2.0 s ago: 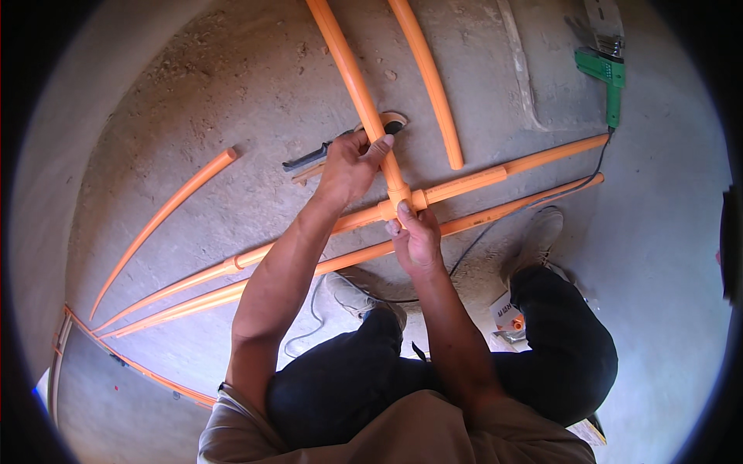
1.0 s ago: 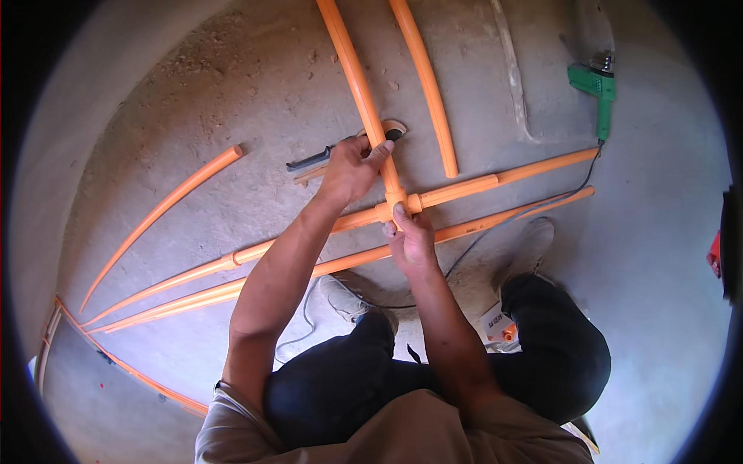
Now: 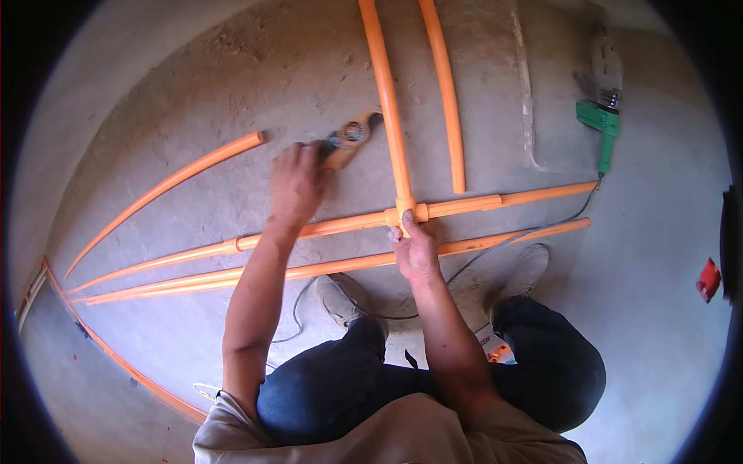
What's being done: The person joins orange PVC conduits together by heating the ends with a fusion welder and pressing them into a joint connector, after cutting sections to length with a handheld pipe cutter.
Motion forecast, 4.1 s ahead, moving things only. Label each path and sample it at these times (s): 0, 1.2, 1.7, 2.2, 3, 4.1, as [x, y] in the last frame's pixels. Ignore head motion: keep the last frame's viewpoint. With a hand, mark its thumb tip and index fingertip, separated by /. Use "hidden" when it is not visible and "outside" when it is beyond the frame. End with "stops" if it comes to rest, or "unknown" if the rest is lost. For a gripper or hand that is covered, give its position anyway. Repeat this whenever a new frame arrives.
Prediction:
orange and black pipe cutter: [341, 144] [272, 140] stops
orange pipe assembly with cross connector: [406, 213] [398, 198] [399, 197] [402, 203] [400, 202] [407, 197]
left hand: [321, 170]/[313, 141] [401, 186]/[389, 182] [389, 203]/[377, 184] [400, 212]/[387, 188] [401, 219]/[388, 188] [408, 196]/[418, 215]
right hand: [404, 207]/[401, 204] [391, 196]/[398, 210] [391, 200]/[403, 213] [407, 185]/[402, 217] [404, 183]/[426, 210] [382, 128]/[399, 127]

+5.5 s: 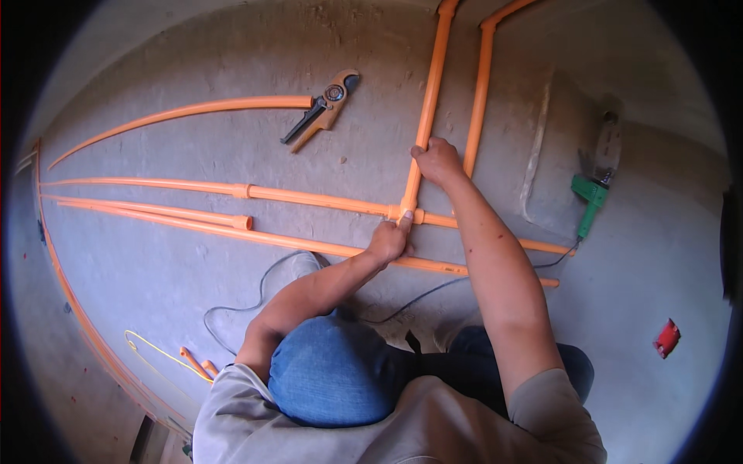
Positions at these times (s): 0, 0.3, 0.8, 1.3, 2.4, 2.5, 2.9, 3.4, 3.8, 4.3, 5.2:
left hand: [411, 208]/[407, 241] [409, 208]/[403, 238] [406, 210]/[401, 235] [408, 207]/[399, 228] [400, 209]/[398, 232] [402, 209]/[399, 232] [405, 206]/[398, 229] [406, 208]/[400, 231] [407, 207]/[398, 229] [408, 207]/[398, 231] [369, 213]/[372, 191]
right hand: [413, 147]/[424, 149] [412, 148]/[424, 152] [410, 150]/[424, 153] [410, 148]/[424, 150] [405, 149]/[418, 150] [408, 149]/[421, 150] [409, 148]/[421, 151] [408, 149]/[420, 153] [411, 146]/[422, 151] [411, 145]/[424, 152] [486, 161]/[487, 163]

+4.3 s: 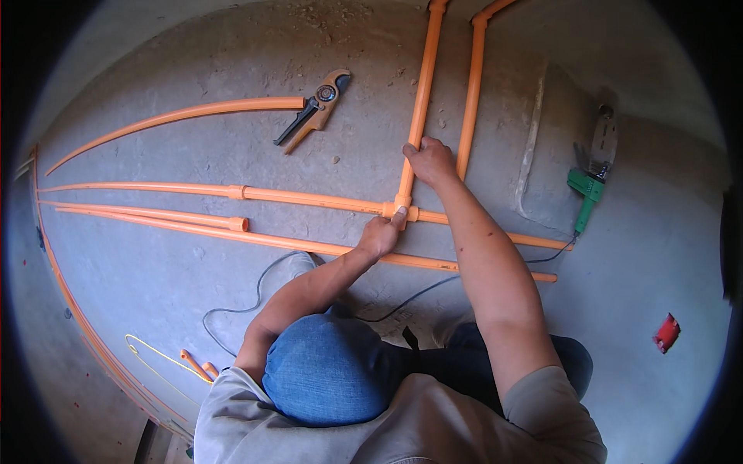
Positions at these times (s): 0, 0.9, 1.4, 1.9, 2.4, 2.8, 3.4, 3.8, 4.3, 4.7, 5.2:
orange pipe with elbow: [472, 99] [472, 99] [465, 110] [463, 114] [461, 114] [470, 120] [470, 127] stops
left hand: [402, 205]/[392, 230] [362, 213]/[364, 190] [359, 208]/[362, 185] [358, 204]/[361, 185] [357, 203]/[358, 185] [358, 210]/[361, 189] [363, 210]/[368, 185] [389, 218]/[388, 186] [388, 219]/[388, 186] [327, 216]/[321, 188] [355, 214]/[354, 190]
right hand: [402, 143]/[416, 150] [478, 157]/[480, 159] [448, 181]/[457, 185] [440, 187]/[448, 189] [437, 189]/[448, 192] [435, 192]/[446, 195] [442, 209]/[449, 199] [446, 216]/[453, 202] [445, 216]/[453, 202] [483, 172]/[490, 162] [428, 204]/[439, 193]

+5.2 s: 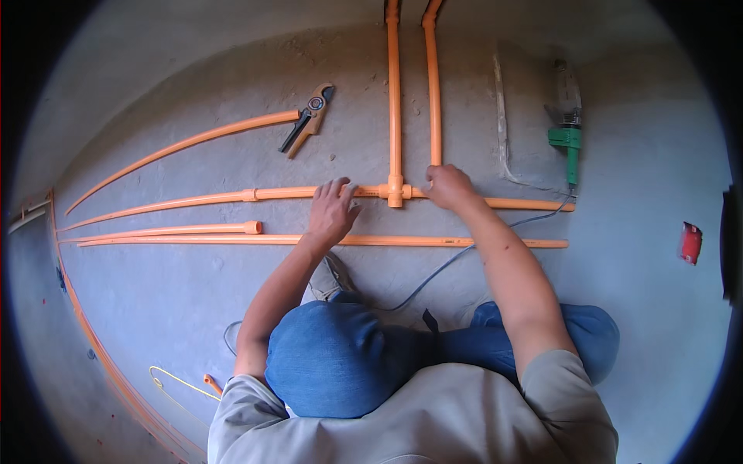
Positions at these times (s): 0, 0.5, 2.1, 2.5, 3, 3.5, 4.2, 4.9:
left hand: [358, 205]/[354, 182] [380, 199]/[380, 182] [337, 296]/[331, 293] [337, 299]/[332, 295] [339, 296]/[335, 293] [336, 294]/[331, 294] [332, 295]/[327, 297] [329, 295]/[326, 299]
right hand: [424, 187]/[433, 177] [401, 209]/[409, 186] [443, 163]/[450, 156] [440, 163]/[448, 162] [446, 163]/[454, 165] [445, 164]/[452, 165] [434, 167]/[446, 171] [428, 167]/[442, 167]

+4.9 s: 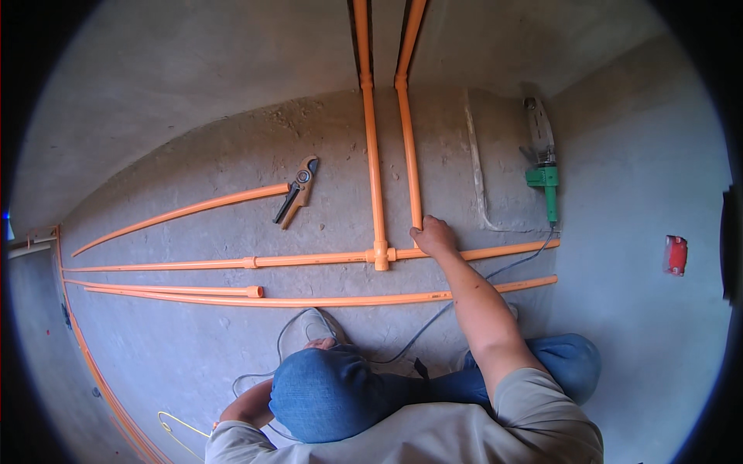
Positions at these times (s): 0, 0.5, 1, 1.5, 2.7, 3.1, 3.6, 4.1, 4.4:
left hand: [331, 351]/[329, 354] [330, 349]/[329, 352] [330, 346]/[328, 348] [337, 353]/[334, 351] [343, 361]/[335, 354] [337, 358]/[334, 349] [341, 362]/[337, 354] [333, 348]/[328, 342] [368, 264]/[367, 255]
right hand: [414, 228]/[427, 226] [411, 230]/[424, 228] [419, 217]/[430, 222] [414, 222]/[429, 224] [420, 240]/[432, 242] [419, 245]/[431, 249] [418, 243]/[430, 246] [419, 237]/[426, 244] [422, 243]/[427, 242]

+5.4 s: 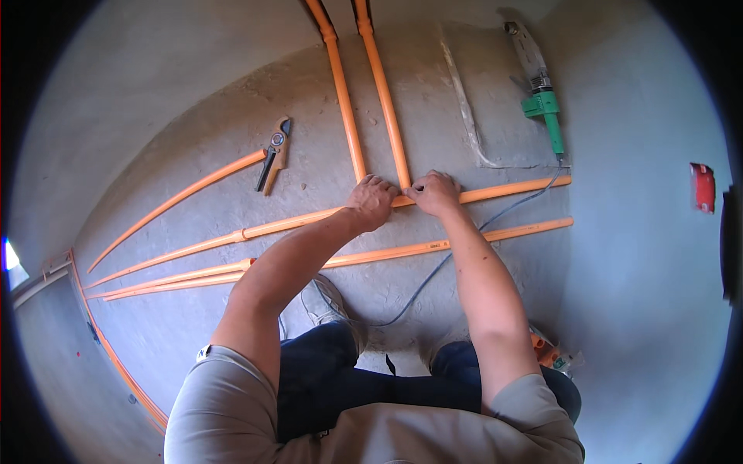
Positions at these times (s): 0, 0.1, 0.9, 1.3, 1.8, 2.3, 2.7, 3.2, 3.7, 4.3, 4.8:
left hand: [388, 201]/[393, 193] [388, 204]/[395, 191] [388, 196]/[387, 180] [367, 162]/[362, 152] [363, 214]/[350, 197] [391, 210]/[385, 195] [393, 203]/[387, 195] [396, 202]/[387, 197] [397, 203]/[386, 197] [397, 203]/[387, 196] [398, 202]/[368, 167]
right hand: [406, 191]/[415, 190] [406, 190]/[415, 189] [538, 184]/[535, 171] [534, 230]/[535, 219] [441, 193]/[457, 188] [433, 200]/[452, 198] stops

